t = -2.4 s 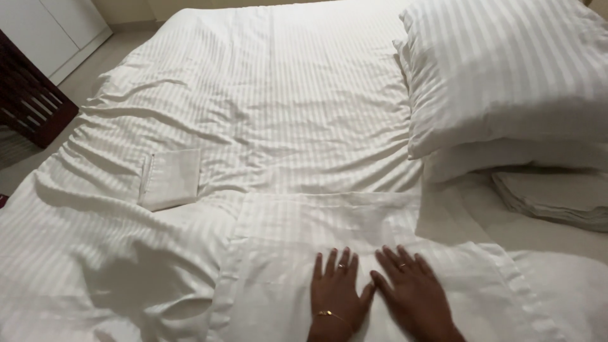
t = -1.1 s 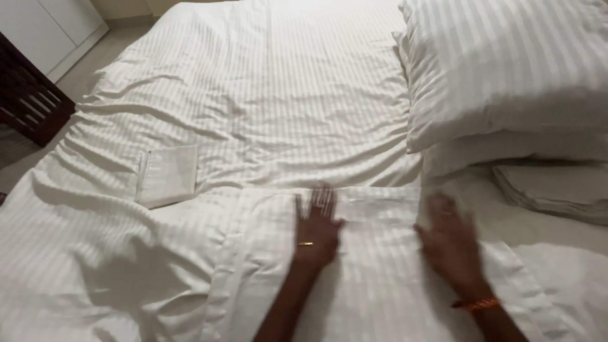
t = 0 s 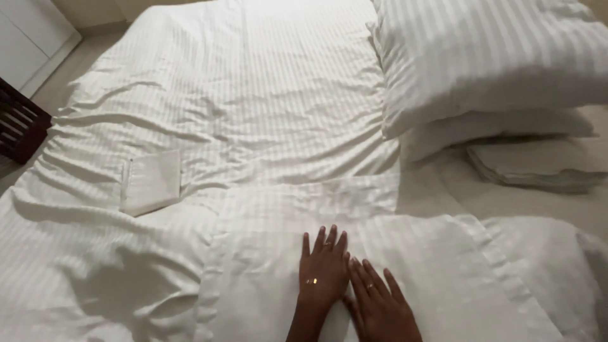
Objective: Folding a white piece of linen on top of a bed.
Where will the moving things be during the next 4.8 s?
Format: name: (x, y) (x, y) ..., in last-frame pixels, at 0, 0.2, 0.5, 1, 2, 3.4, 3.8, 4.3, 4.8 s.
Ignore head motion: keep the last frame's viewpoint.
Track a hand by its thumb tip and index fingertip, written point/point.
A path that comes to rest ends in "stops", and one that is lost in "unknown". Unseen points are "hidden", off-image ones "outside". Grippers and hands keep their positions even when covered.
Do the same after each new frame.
left hand: (347, 253)/(342, 232) (336, 283)/(327, 252) (290, 302)/(270, 266) (301, 253)/(281, 219) (295, 211)/(274, 188) (250, 259)/(220, 232) (354, 297)/(344, 260) (332, 297)/(323, 261) (291, 296)/(276, 260)
right hand: (350, 298)/(355, 265) (375, 290)/(380, 257) (432, 285)/(441, 245) (414, 260)/(401, 240) (408, 202)/(415, 177) outside/(344, 304) (355, 312)/(352, 272) (377, 305)/(387, 262) (428, 298)/(434, 252)

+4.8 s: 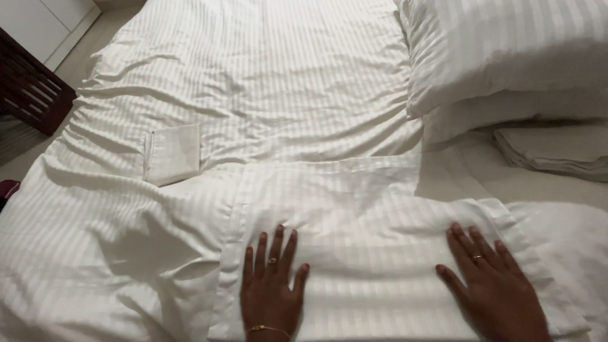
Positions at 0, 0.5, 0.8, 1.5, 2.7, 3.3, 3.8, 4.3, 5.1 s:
left hand: (306, 265)/(292, 229) (275, 260)/(253, 227) (352, 233)/(350, 208) (365, 229)/(347, 181) (325, 165)/(312, 134) (352, 227)/(347, 210) (360, 288)/(353, 253) (327, 278)/(313, 242) (258, 200)/(224, 203)
right hand: (443, 274)/(452, 230) (475, 251)/(499, 208) (366, 237)/(365, 207) (381, 208)/(396, 178) (408, 167)/(427, 137) (356, 217)/(357, 197) (365, 283)/(364, 252) (400, 284)/(404, 243) (389, 269)/(396, 235)

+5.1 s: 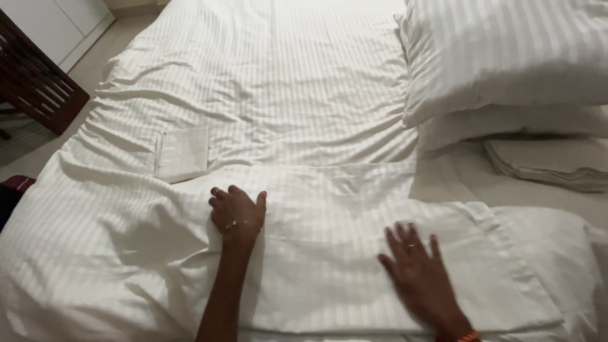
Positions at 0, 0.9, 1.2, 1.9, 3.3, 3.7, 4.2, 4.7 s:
white striped pillowcase: (371, 239) (405, 232) (405, 241) (421, 232) (383, 204) (376, 219) stops
left hand: (263, 193)/(230, 194) (434, 229)/(431, 191) (398, 283)/(378, 233) (476, 303)/(472, 279) (324, 141)/(313, 141) (341, 233)/(314, 215) (338, 272)/(312, 239) (325, 283)/(313, 232)
right hand: (383, 259)/(391, 229) (457, 193)/(424, 199) (413, 185)/(405, 194) (442, 179)/(431, 162) (414, 148)/(424, 131) (409, 218)/(432, 200) (441, 259)/(450, 240) (459, 284)/(450, 272)

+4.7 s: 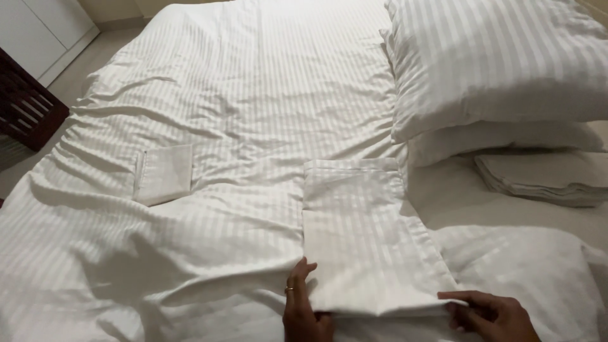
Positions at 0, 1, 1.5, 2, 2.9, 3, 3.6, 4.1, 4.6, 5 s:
white striped pillowcase: (368, 239) (370, 253) (375, 253) (374, 258) (374, 260) (374, 260) (374, 260) (374, 260) (374, 254) (374, 254)
left hand: (318, 315)/(304, 260) (436, 322)/(433, 309) (445, 329)/(450, 312) unknown
right hand: (457, 309)/(448, 295) (417, 245)/(423, 230) (404, 202)/(405, 184) (414, 278)/(442, 238) (405, 291)/(406, 261) (383, 291)/(383, 261) (396, 292)/(417, 256) (368, 254)/(368, 235) (387, 188)/(390, 168) (391, 171)/(392, 175)

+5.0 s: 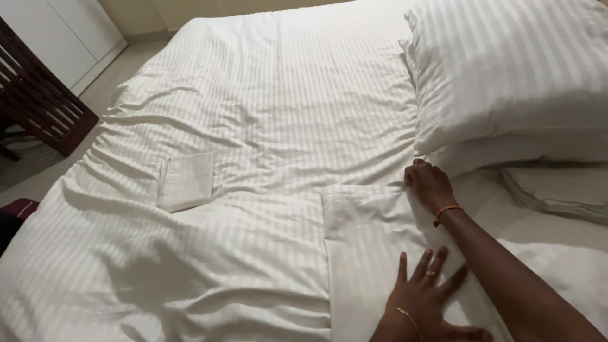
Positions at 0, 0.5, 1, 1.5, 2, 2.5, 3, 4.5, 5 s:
left hand: (481, 339)/(458, 260) (454, 278)/(424, 227) (384, 221)/(379, 199) (362, 217)/(353, 191) (381, 234)/(377, 211) (354, 197)/(343, 183) (344, 186)/(340, 188) (371, 266)/(363, 240) (377, 297)/(362, 267)
right hand: (411, 181)/(412, 186) (412, 181)/(409, 168) (383, 220)/(386, 202) (396, 219)/(406, 196) (376, 220)/(381, 199) (401, 196)/(418, 181) (413, 186)/(419, 189) (372, 249)/(373, 225) (385, 289)/(382, 264)

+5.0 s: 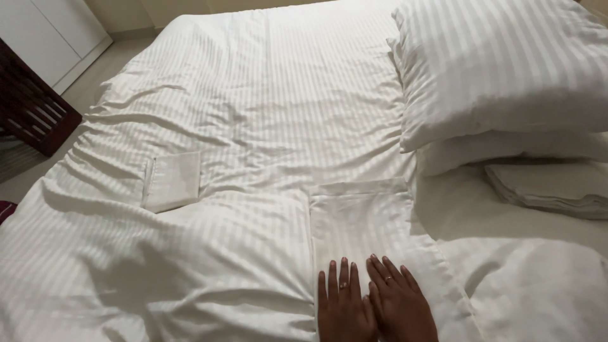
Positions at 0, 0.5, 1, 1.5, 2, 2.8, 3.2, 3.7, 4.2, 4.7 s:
left hand: (365, 294)/(349, 264) (353, 260)/(334, 236) (355, 211)/(326, 195) (342, 203)/(326, 184) (359, 238)/(337, 213) (370, 273)/(355, 250) (370, 241)/(359, 218) (362, 211)/(355, 192) (348, 201)/(330, 182) (350, 209)/(333, 186)
right hand: (373, 286)/(370, 262) (369, 262)/(370, 238) (361, 212)/(369, 191) (367, 202)/(387, 181) (371, 234)/(393, 209) (373, 265)/(389, 237) (371, 240)/(380, 216) (364, 208)/(374, 186) (365, 201)/(389, 177) (367, 205)/(381, 183)

